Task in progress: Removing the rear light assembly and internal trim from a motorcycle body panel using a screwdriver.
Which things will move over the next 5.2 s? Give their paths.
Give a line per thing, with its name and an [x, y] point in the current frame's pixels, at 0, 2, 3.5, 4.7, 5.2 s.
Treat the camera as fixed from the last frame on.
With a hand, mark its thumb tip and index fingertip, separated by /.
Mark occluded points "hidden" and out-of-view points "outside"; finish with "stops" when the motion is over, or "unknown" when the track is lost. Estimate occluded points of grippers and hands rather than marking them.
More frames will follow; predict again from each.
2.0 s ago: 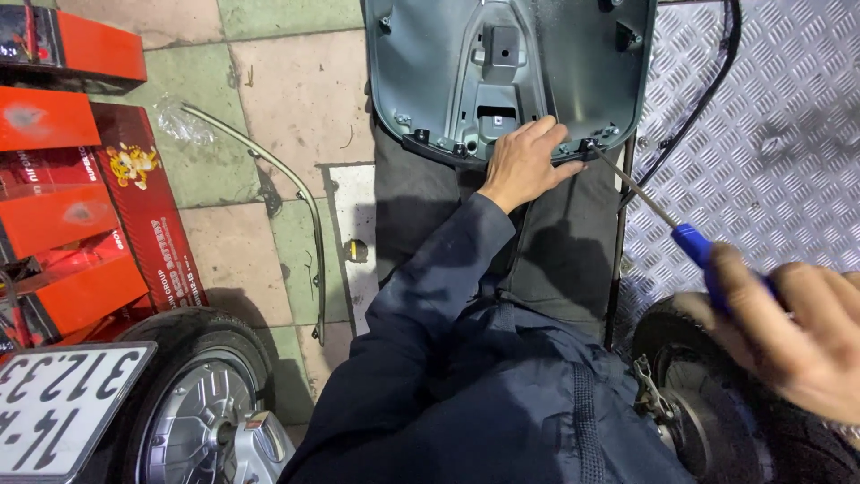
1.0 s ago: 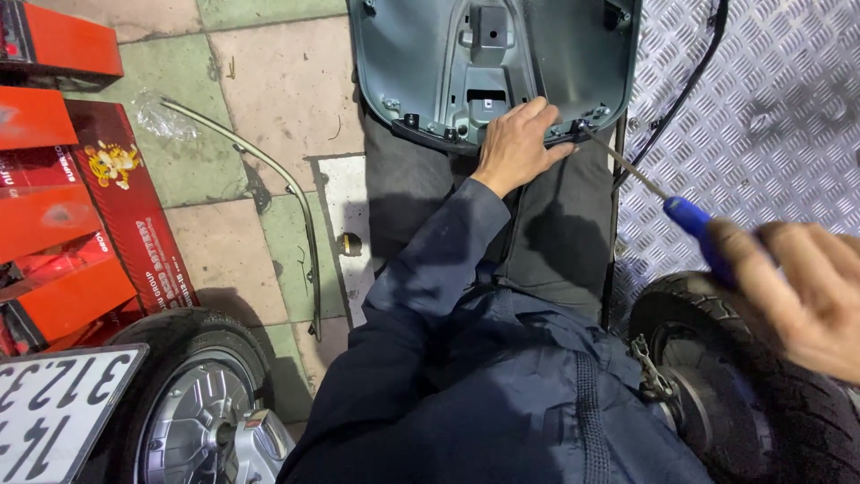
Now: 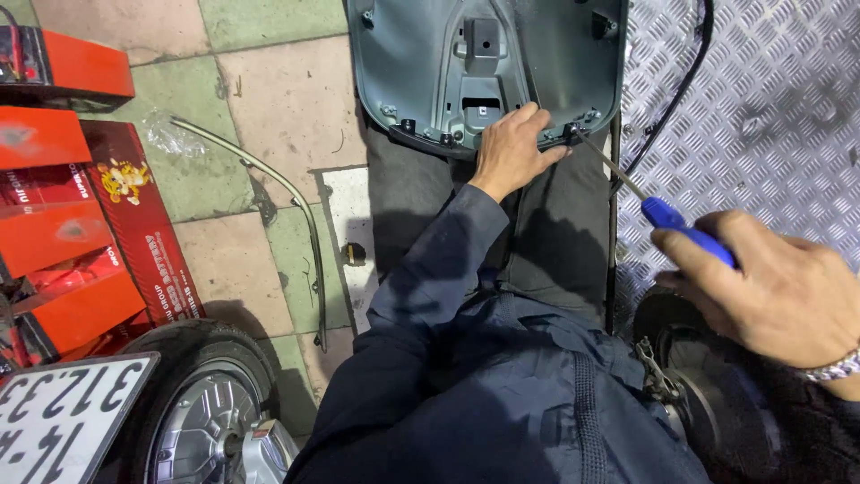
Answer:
blue-handled screwdriver: [650, 206] [691, 191] [629, 237] [632, 258] [594, 224]
small silver screw: hidden hidden [523, 101] [532, 137] [528, 129]
left hand: [566, 148]/[542, 128] [503, 101]/[519, 81] [514, 81]/[535, 89] [545, 152]/[561, 145] [544, 144]/[545, 167]
right hand: [671, 272]/[673, 224] [761, 219]/[757, 205] [663, 254]/[640, 238] [630, 283]/[648, 266] [586, 250]/[589, 204]

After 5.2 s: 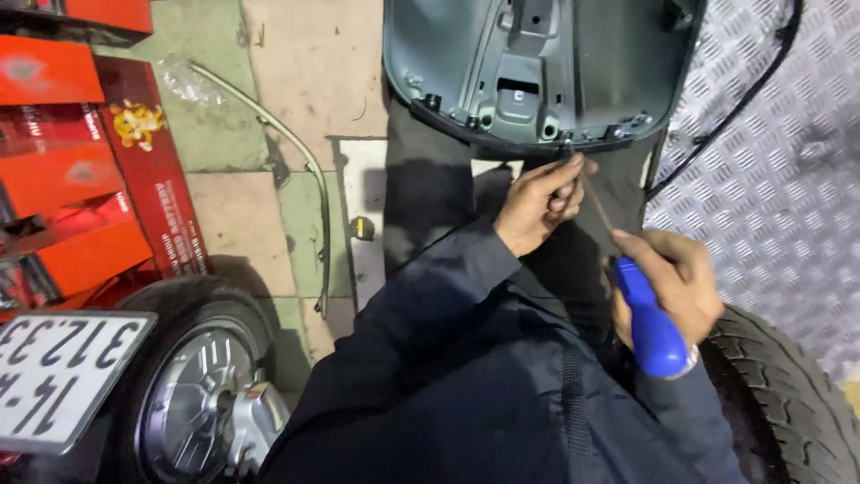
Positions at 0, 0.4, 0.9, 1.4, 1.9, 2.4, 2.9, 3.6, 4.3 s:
blue-handled screwdriver: [622, 261] [610, 258] [610, 242] [565, 252] [674, 276] [657, 263] [598, 223] [606, 229] [628, 217]
small silver screw: [568, 144] [572, 134] [577, 131] [600, 135] [749, 167] [746, 175] [695, 172] [680, 172] [675, 176]
left hand: [583, 155]/[579, 180] [581, 148]/[573, 188] [583, 155]/[597, 181] [657, 361]/[555, 338] [678, 347]/[640, 317] [653, 306]/[620, 289] [576, 261]/[549, 270] [581, 267]/[576, 225] [597, 244]/[578, 237]
right hand: [608, 288]/[620, 236] [588, 254]/[588, 226] [589, 226]/[589, 210] [570, 221]/[571, 215] [563, 184]/[570, 176] [548, 171]/[532, 179] [541, 174]/[536, 175] [548, 172]/[540, 154] [550, 175]/[550, 145]

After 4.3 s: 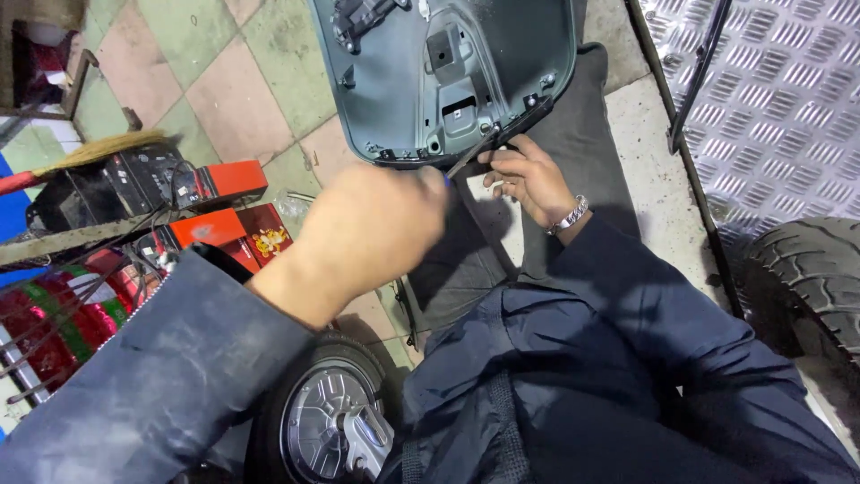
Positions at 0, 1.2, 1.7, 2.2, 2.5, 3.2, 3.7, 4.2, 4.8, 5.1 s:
blue-handled screwdriver: [445, 180] [437, 181] [434, 183] [441, 183] [451, 190] [438, 190] [463, 196] [471, 219] [467, 230] [470, 231]
small silver screw: [496, 129] [491, 131] [488, 130] [489, 131] [487, 135] [472, 144] [492, 124] stops
left hand: [419, 210]/[411, 210] [445, 203]/[409, 208] [442, 208]/[401, 232] [445, 201]/[413, 216] [430, 242]/[422, 248] [424, 221]/[408, 244] [472, 240]/[449, 236] [341, 190]/[351, 178] [349, 190]/[352, 172] [353, 195]/[369, 193]
right hand: [495, 165]/[498, 140] [498, 163]/[497, 139] [496, 163]/[497, 138] [496, 165]/[498, 138] [500, 165]/[503, 137] [496, 172]/[488, 156] [463, 190]/[457, 187] [461, 225]/[463, 214] [457, 238]/[457, 231] [460, 239]/[460, 231]

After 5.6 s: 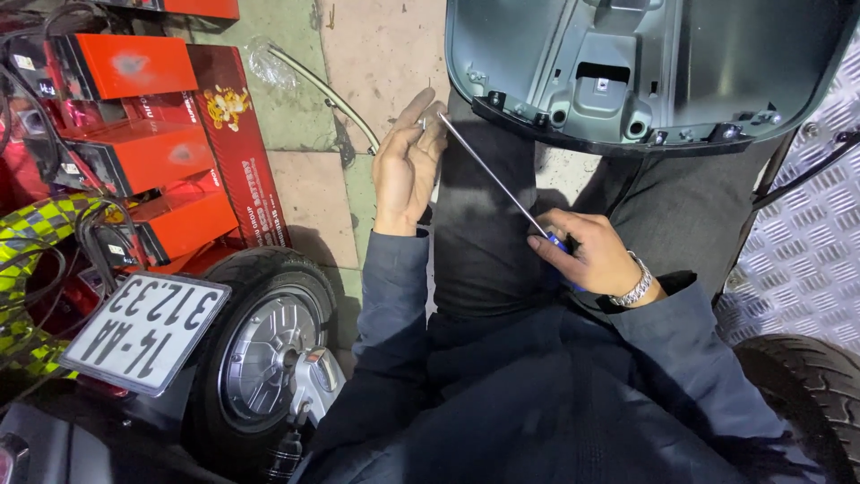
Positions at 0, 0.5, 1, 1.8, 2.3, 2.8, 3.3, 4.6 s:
blue-handled screwdriver: [548, 238] [550, 238] [548, 244] [551, 252] [500, 294] [447, 296] [465, 259] [425, 251]
small silver screw: [421, 125] [433, 118] [424, 130] [423, 135] [458, 110] [497, 106] [516, 102] [521, 108]
left hand: [422, 130]/[429, 94] [421, 121]/[430, 100] [411, 115]/[434, 110] [410, 115]/[433, 131] [445, 101]/[488, 110] [486, 107]/[525, 123] [485, 141]/[472, 160] [365, 328]/[333, 373]
right hand: [533, 241]/[534, 231] [534, 242]/[536, 231] [528, 249]/[531, 238] [539, 244]/[534, 257] [485, 268]/[473, 285] [445, 259]/[430, 275] [471, 216]/[436, 230] [430, 208]/[421, 232]

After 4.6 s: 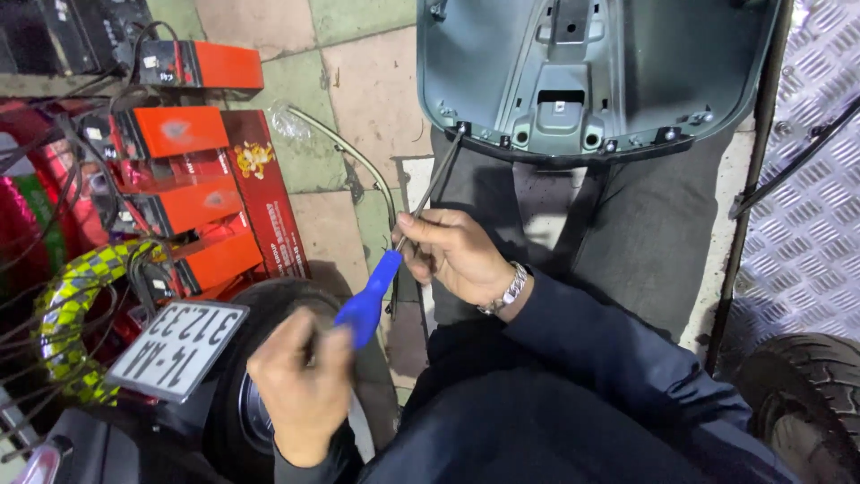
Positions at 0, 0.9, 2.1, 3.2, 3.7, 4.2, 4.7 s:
blue-handled screwdriver: [394, 255] [402, 243] [396, 253] [396, 247] [386, 251] [424, 263] [399, 252]
small silver screw: [462, 130] [463, 142] [466, 143] [471, 141] [467, 138] [478, 158] [446, 172]
left hand: [340, 319]/[314, 360] [387, 328]/[339, 297] [370, 314]/[374, 289] [374, 321]/[342, 304] [367, 291]/[373, 314] [379, 308]/[406, 281] [422, 275]/[378, 268]
right hand: [399, 220]/[394, 242] [418, 200]/[408, 216] [417, 198]/[409, 213] [422, 188]/[415, 199] [418, 191]/[413, 202] outside outside

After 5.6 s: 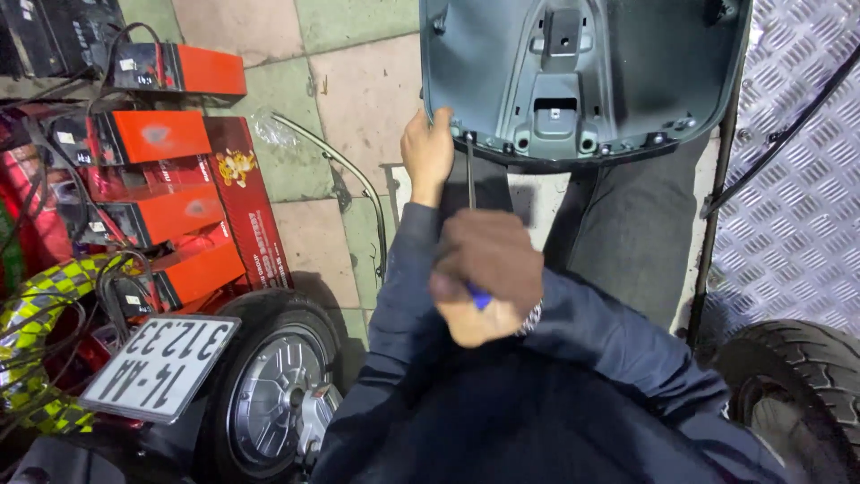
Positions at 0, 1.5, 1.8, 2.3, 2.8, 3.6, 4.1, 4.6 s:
blue-handled screwdriver: [474, 242] [477, 239] [475, 251] [478, 249] [468, 253] [463, 242] [476, 301] [663, 295]
small silver screw: [469, 138] [485, 147] [485, 147] [486, 147] [488, 147] [488, 151] [489, 143] [489, 143]
left hand: [447, 110]/[446, 121] [461, 122]/[447, 155] [458, 121]/[445, 154] [460, 119]/[446, 154] [461, 119]/[448, 155] [461, 129]/[463, 150] [461, 119]/[448, 157] [432, 185]/[418, 207]
right hand: [427, 283]/[441, 293] [424, 322]/[445, 307] [437, 396]/[474, 353] [446, 395]/[464, 353] [409, 380]/[437, 352] [384, 310]/[429, 318] [404, 423]/[457, 409] [769, 405]/[757, 405]

